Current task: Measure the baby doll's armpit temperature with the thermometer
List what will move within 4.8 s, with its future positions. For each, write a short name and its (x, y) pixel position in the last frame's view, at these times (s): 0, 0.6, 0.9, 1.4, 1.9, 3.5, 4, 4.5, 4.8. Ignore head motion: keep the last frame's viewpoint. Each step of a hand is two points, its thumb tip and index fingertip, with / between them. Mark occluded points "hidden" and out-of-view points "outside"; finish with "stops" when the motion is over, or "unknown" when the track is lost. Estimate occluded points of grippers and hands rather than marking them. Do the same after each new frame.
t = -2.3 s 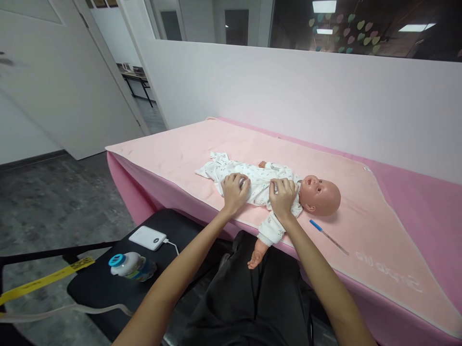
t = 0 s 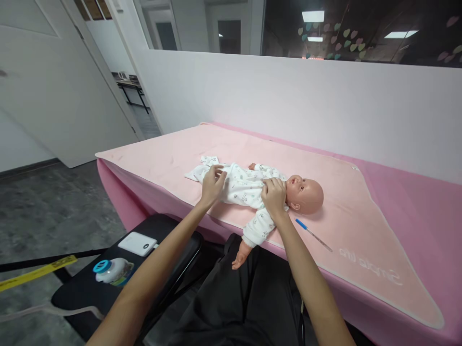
thermometer with blue cap: (313, 234) (313, 234) (313, 234) (313, 234) (314, 232) (252, 136) (315, 134) (278, 135) (389, 121)
left hand: (225, 171)/(225, 168) (237, 169)/(241, 168) (231, 168)/(237, 163) (234, 166)/(238, 163) (233, 166)/(237, 163) (232, 169)/(238, 167) (235, 169)/(241, 169) (279, 190)/(280, 187) (274, 191)/(279, 189)
right hand: (268, 186)/(262, 183) (266, 185)/(261, 184) (266, 187)/(259, 180) (320, 237)/(322, 237) (318, 239)/(319, 239) (272, 121)/(260, 137) (297, 129)/(284, 137) (271, 118)/(255, 137) (362, 111)/(337, 129)

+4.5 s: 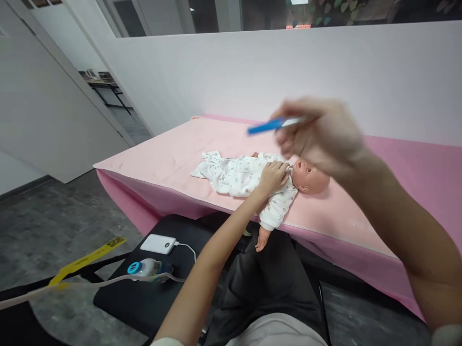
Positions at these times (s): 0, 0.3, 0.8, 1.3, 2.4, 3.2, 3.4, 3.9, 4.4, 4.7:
thermometer with blue cap: (297, 121) (412, 95) (324, 215) (324, 213) stops
left hand: (286, 175)/(286, 172) (281, 177)/(285, 174) (281, 177)/(285, 176) (281, 177)/(285, 177) (277, 174)/(278, 171) stops
right hand: (286, 104)/(274, 126) (381, 88)/(356, 108) (312, 214)/(307, 212) (326, 220)/(318, 206) (284, 175)/(275, 168) (284, 174)/(277, 169) (284, 174)/(277, 170) (279, 176)/(272, 168) (282, 174)/(276, 171) (284, 174)/(277, 171)

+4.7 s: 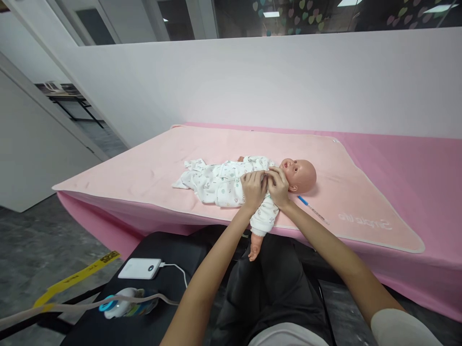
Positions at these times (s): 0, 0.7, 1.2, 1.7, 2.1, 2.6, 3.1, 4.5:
left hand: (265, 176)/(265, 174) (263, 176)/(265, 174) (249, 179)/(253, 178) (250, 175)/(253, 177) (250, 175)/(254, 176) (251, 178)/(254, 179) stops
right hand: (271, 175)/(264, 174) (272, 177)/(264, 174) (274, 178)/(263, 175) (261, 179)/(259, 178) (261, 179)/(259, 180) stops

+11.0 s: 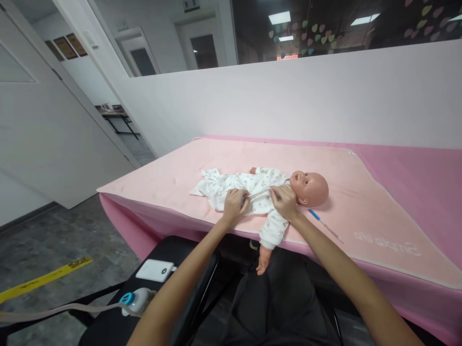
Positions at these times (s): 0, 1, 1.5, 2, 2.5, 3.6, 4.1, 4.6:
left hand: (246, 197)/(248, 197) (250, 197)/(248, 194) (248, 196)/(248, 196) (249, 195)/(248, 196) (240, 186)/(241, 185) (256, 171)/(258, 173) (262, 156)/(267, 157) (265, 155)/(271, 156)
right hand: (272, 191)/(269, 190) (272, 190)/(268, 190) (272, 190)/(269, 191) (272, 191)/(269, 191) (271, 190)/(268, 191) (336, 226)/(334, 226) unknown

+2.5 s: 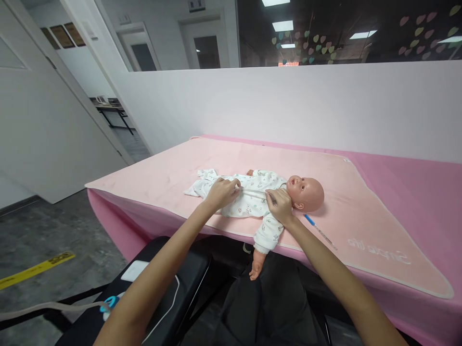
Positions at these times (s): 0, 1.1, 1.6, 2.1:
left hand: (237, 188)/(238, 187) (254, 173)/(256, 176) (260, 159)/(265, 161) (264, 158)/(269, 160)
right hand: (269, 194)/(265, 194) (331, 233)/(329, 232) unknown

